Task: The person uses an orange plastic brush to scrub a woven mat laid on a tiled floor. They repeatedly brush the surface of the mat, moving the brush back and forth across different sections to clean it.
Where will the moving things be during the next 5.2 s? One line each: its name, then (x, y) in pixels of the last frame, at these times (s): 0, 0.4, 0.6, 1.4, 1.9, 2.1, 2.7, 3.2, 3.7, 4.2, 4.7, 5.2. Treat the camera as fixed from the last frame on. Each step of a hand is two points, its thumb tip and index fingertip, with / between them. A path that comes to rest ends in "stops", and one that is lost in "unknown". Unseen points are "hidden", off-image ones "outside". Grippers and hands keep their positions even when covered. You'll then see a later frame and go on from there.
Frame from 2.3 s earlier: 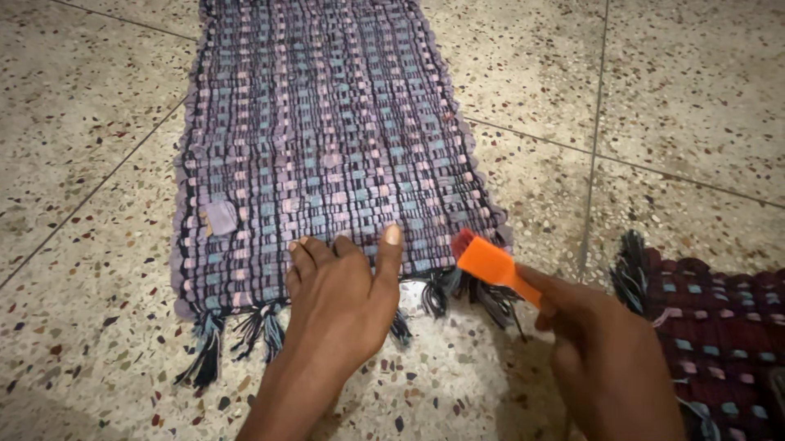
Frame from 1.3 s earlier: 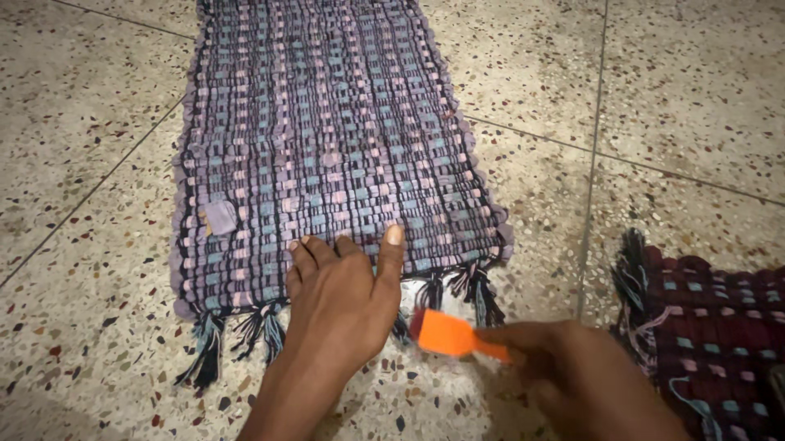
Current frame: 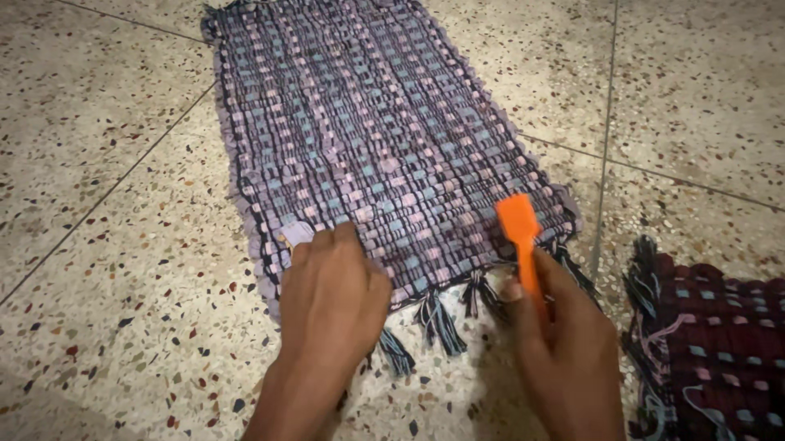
orange plastic brush: (524, 243) (502, 246) (412, 280) (521, 243) (509, 274) (516, 274) (509, 283) (526, 275) (456, 287) (412, 287) (499, 254) (450, 277)
purple and blue woven mat: (362, 129) (364, 127) (360, 128) (336, 154) (376, 166) (375, 181) (372, 183) (387, 198) (393, 196) stops
left hand: (366, 270)/(354, 247) (375, 281)/(363, 268) (367, 272)/(351, 235) (453, 279)/(407, 306) (398, 280)/(333, 240) (440, 307)/(360, 304) (347, 286)/(308, 235) (418, 296)/(397, 251) (385, 311)/(353, 249) (382, 314)/(359, 263) (366, 314)/(358, 259) (369, 323)/(354, 259)
right hand: (513, 295)/(528, 260) (506, 297)/(502, 259) (463, 328)/(446, 291) (527, 307)/(537, 261) (504, 327)/(520, 283) (518, 332)/(531, 287) (502, 341)/(503, 299) (526, 334)/(522, 299) (498, 336)/(482, 338) (472, 342)/(454, 322) (506, 326)/(485, 308) (471, 347)/(457, 318)

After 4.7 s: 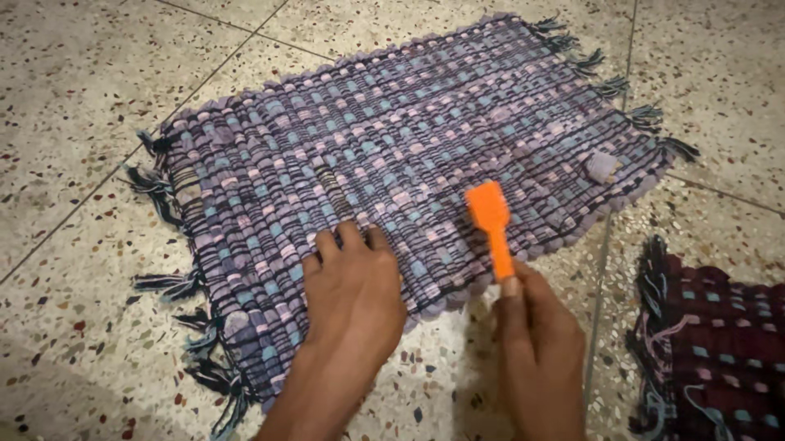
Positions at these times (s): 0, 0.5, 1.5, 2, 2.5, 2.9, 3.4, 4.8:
orange plastic brush: (495, 230) (451, 253) (401, 226) (408, 242) (383, 225) (421, 235) (391, 218) (413, 210)
purple and blue woven mat: (401, 174) (401, 174) (401, 174) (394, 175) (404, 176) (433, 173) (450, 167) (441, 175)
left hand: (377, 288)/(367, 239) (379, 296)/(364, 240) (399, 264)/(393, 272) (372, 252)/(368, 268) (357, 242)/(353, 258) (397, 240)/(386, 258) (374, 225)/(357, 242) (387, 231)/(380, 253)
right hand: (503, 293)/(484, 281) (472, 315)/(459, 290) (446, 305)/(444, 268) (430, 336)/(424, 295) (475, 326)/(459, 303) (441, 326)/(460, 280) (468, 368)/(443, 294) (472, 314)/(475, 263)

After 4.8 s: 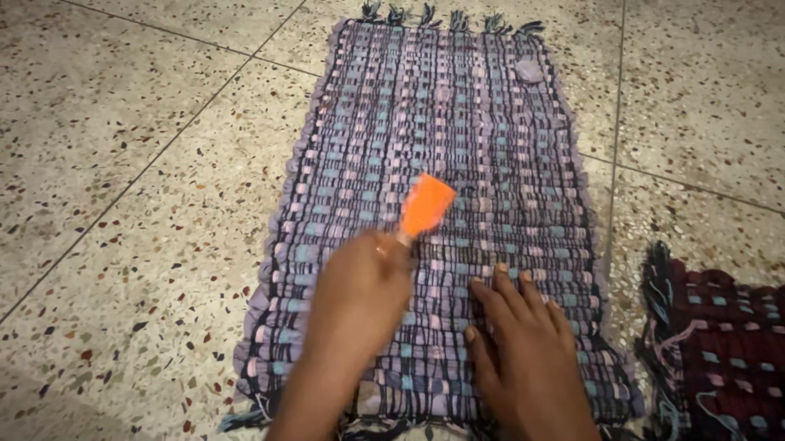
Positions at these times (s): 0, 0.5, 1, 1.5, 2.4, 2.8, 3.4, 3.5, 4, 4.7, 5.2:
orange plastic brush: (415, 224) (426, 247) (340, 227) (355, 209) (565, 210) (489, 214) (498, 228) (441, 251) (447, 284) (470, 276) (469, 246)
purple and blue woven mat: (439, 190) (439, 190) (439, 190) (446, 188) (452, 193) (409, 185) (370, 157) stops
left hand: (389, 246)/(381, 268) (396, 257)/(386, 276) (341, 244)/(324, 261) (348, 233)/(330, 249) (476, 310)/(421, 249) (424, 288)/(370, 233) (414, 247)/(397, 234) (407, 257)/(397, 232) (380, 229)/(377, 207) (343, 187)/(350, 193) (330, 186)/(332, 196)
right hand: (474, 330)/(477, 277) (475, 326)/(478, 274) (474, 327)/(479, 277) (506, 322)/(493, 278) (554, 274)/(562, 246) (511, 281)/(505, 260) (515, 282)/(512, 267) (488, 300)/(478, 282) (508, 311)/(500, 313) (519, 310)/(509, 307) (503, 296)/(496, 286)

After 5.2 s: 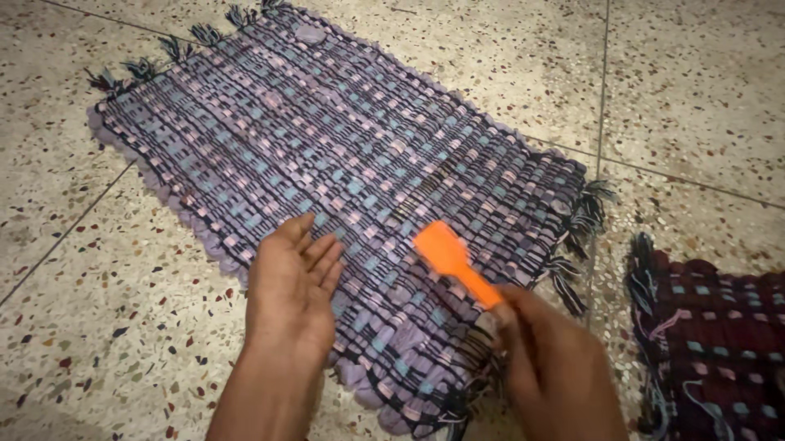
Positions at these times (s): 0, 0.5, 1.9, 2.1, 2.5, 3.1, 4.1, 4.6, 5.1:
orange plastic brush: (459, 268) (391, 312) (490, 285) (490, 293) (468, 318) (543, 269) (544, 240) (532, 233) (539, 225)
purple and blue woven mat: (346, 179) (346, 179) (346, 179) (346, 179) (346, 179) (356, 173) (342, 162) (336, 159) (336, 159)
left hand: (300, 212)/(308, 219) (298, 205)/(304, 211) (412, 280)/(391, 232) (409, 267)/(389, 238) (408, 266)/(391, 240) (414, 308)/(407, 250) (430, 297)/(388, 227) (433, 298)/(390, 223) (442, 316)/(398, 234)
right hand: (498, 325)/(490, 311) (452, 339)/(438, 320) (528, 325)/(520, 337) (510, 333)/(511, 329) (498, 335)/(488, 325) (563, 311)/(564, 296) (548, 286)/(555, 259) (547, 286)/(552, 258) (546, 278)/(550, 247)

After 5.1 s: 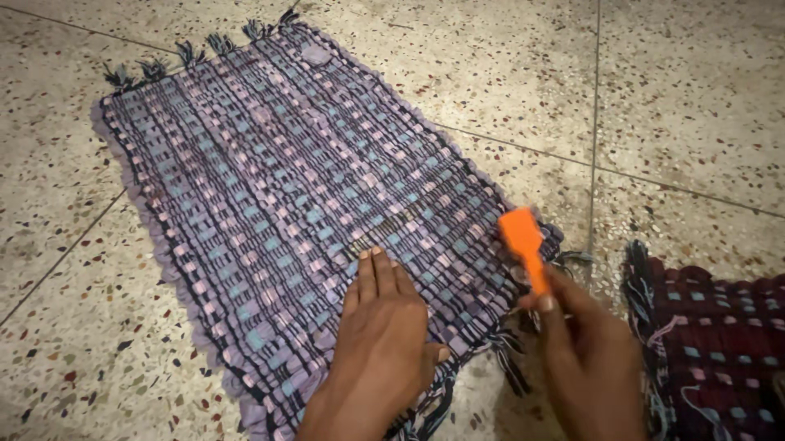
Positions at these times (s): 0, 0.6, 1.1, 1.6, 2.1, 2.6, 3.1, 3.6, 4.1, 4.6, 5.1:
orange plastic brush: (530, 254) (445, 264) (503, 237) (523, 234) (484, 242) (488, 250) (471, 279) (559, 243) (544, 278) (500, 290) (465, 291)
purple and blue woven mat: (320, 196) (320, 196) (320, 196) (320, 196) (328, 200) (344, 202) (349, 206) (343, 235) (335, 252) (347, 263) (347, 263)
left hand: (435, 352)/(387, 268) (434, 355)/(388, 270) (443, 350)/(391, 269) (440, 351)/(391, 270) (411, 383)/(362, 260) (440, 332)/(375, 278) (372, 312)/(304, 271) (434, 327)/(394, 319) (354, 370)/(318, 306) (362, 372)/(325, 304) (362, 343)/(315, 309)
right hand: (540, 309)/(541, 275) (498, 314)/(483, 280) (519, 293)/(511, 259) (511, 292)/(506, 257) (509, 305)/(504, 279) (513, 315)/(503, 287) (479, 391)/(490, 347) (559, 331)/(570, 311) (533, 360)/(520, 344) (492, 362)/(470, 362) (471, 354)/(453, 373)

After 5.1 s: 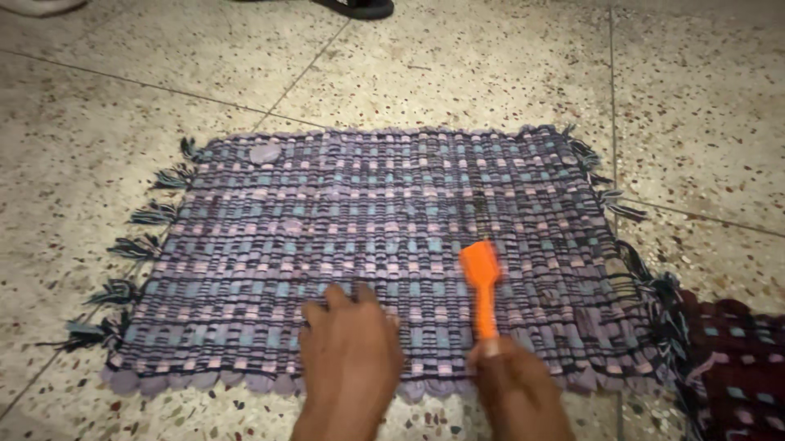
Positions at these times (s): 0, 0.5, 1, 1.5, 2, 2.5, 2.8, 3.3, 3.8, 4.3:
orange plastic brush: (485, 287) (425, 307) (420, 303) (471, 277) (476, 285) (432, 296) (473, 289) (458, 287) (437, 293) (444, 292)
purple and blue woven mat: (384, 245) (384, 245) (384, 245) (384, 245) (384, 245) (384, 245) (384, 245) (383, 256) (380, 266) (379, 268)
left hand: (392, 325)/(352, 295) (383, 313)/(335, 269) (387, 327)/(322, 282) (390, 319)/(329, 277) (391, 317)/(347, 269) (400, 324)/(349, 274) (399, 324)/(348, 274) (412, 309)/(364, 280) (382, 306)/(338, 268) (396, 306)/(345, 268)
right hand: (489, 343)/(472, 360) (460, 347)/(458, 320) (454, 348)/(456, 317) (493, 337)/(486, 302) (496, 341)/(494, 308) (471, 347)/(464, 318) (488, 342)/(486, 307) (483, 339)/(477, 305) (487, 333)/(476, 312) (485, 344)/(468, 354)

